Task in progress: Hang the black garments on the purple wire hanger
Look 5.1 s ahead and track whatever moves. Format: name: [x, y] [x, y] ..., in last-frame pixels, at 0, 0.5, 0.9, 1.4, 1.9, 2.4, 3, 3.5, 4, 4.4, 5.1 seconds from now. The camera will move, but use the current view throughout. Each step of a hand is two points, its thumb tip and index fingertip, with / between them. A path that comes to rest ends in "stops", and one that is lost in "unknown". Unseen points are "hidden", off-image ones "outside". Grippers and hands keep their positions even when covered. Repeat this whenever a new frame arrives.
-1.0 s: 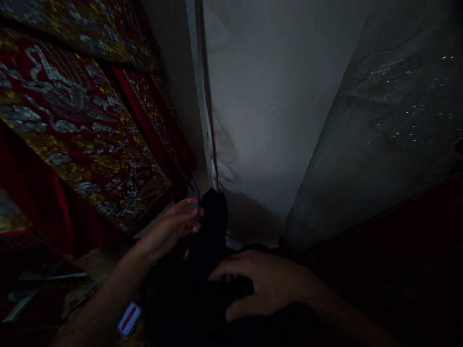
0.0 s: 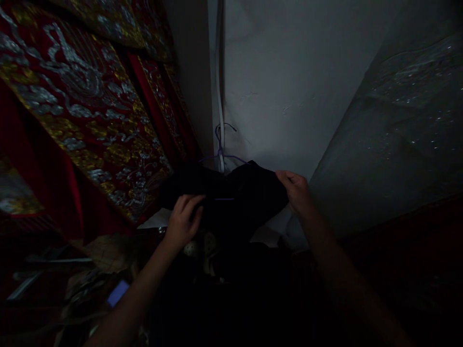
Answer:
black short-sleeved top: [226, 210] [228, 211] [218, 209] [219, 210] [217, 209] [220, 211] [236, 219] [229, 267] [226, 239] [212, 226] [231, 215]
left hand: [200, 210]/[206, 197] [219, 220]/[221, 215] [220, 240]/[206, 229] [228, 240]/[229, 244] [224, 226]/[226, 223] [210, 178]/[212, 179] [202, 228]/[203, 232] [226, 237]/[229, 230] [204, 248]/[202, 245] [172, 192]/[175, 193] [186, 175]/[191, 175]
right hand: [276, 170]/[273, 176] [265, 203]/[272, 198] [223, 238]/[225, 252] [227, 228]/[226, 241] [229, 182]/[226, 193] [228, 196]/[224, 207] [233, 232]/[233, 245] [231, 240]/[228, 244] [236, 195]/[229, 192] [239, 194]/[242, 202] [272, 169]/[273, 161]

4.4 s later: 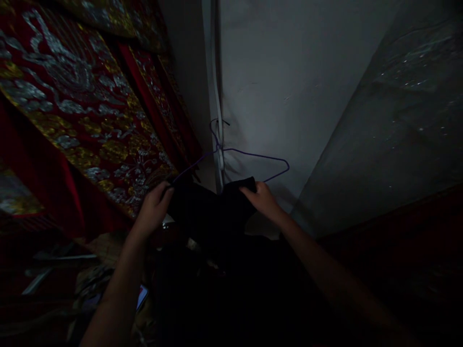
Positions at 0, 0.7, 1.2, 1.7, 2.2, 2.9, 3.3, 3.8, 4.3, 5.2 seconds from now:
black short-sleeved top: [213, 222] [232, 210] [242, 208] [237, 203] [220, 239] [239, 196] [226, 208] [218, 209] [219, 211] [223, 210]
purple wire hanger: [218, 148] [221, 148] [218, 149] [220, 145] [199, 193] [256, 131] [228, 153] stops
left hand: [172, 189]/[175, 190] [186, 171]/[191, 171] [191, 168]/[194, 167] [185, 169]/[187, 171] [208, 186]/[212, 192] [170, 192]/[190, 194] [198, 216]/[190, 211] [212, 232]/[214, 232] [210, 239]/[212, 239] [228, 242]/[230, 248]
right hand: [240, 188]/[243, 196] [273, 162]/[274, 154] unknown

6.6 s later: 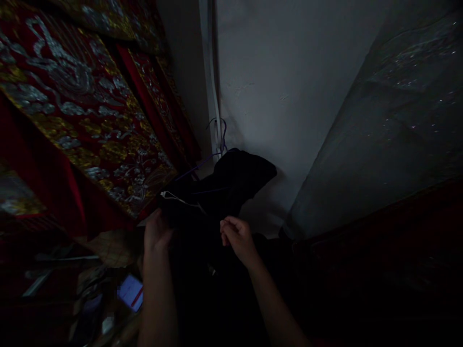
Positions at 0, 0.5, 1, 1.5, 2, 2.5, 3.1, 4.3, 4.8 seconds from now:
black short-sleeved top: [213, 207] [224, 259] [227, 268] [236, 224] [232, 221] [223, 227] [225, 220] [246, 212] [240, 205]
left hand: [165, 206]/[166, 206] [208, 220]/[209, 228] [222, 216]/[224, 213] [219, 240]/[223, 234] [206, 233]/[206, 223] [183, 223]/[184, 224] [195, 175]/[202, 167] [197, 173]/[199, 167] [189, 172]/[187, 166]
right hand: [220, 222]/[222, 232] [225, 225]/[224, 225] [215, 237]/[212, 229] [240, 178]/[231, 167] [241, 176]/[234, 168] [243, 186]/[247, 192] [257, 197]/[251, 186] unknown

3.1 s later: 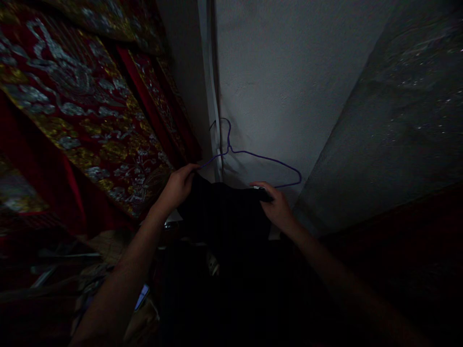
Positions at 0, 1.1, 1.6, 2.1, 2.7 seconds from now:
black short-sleeved top: [224, 220] [246, 212] [239, 205] [257, 208] [207, 236]
purple wire hanger: [229, 151] [224, 151] [221, 151] [240, 131] [162, 204]
left hand: [194, 175]/[202, 167] [196, 173]/[199, 167] [189, 172]/[187, 166] [204, 164]/[209, 157] [184, 209]/[186, 212]

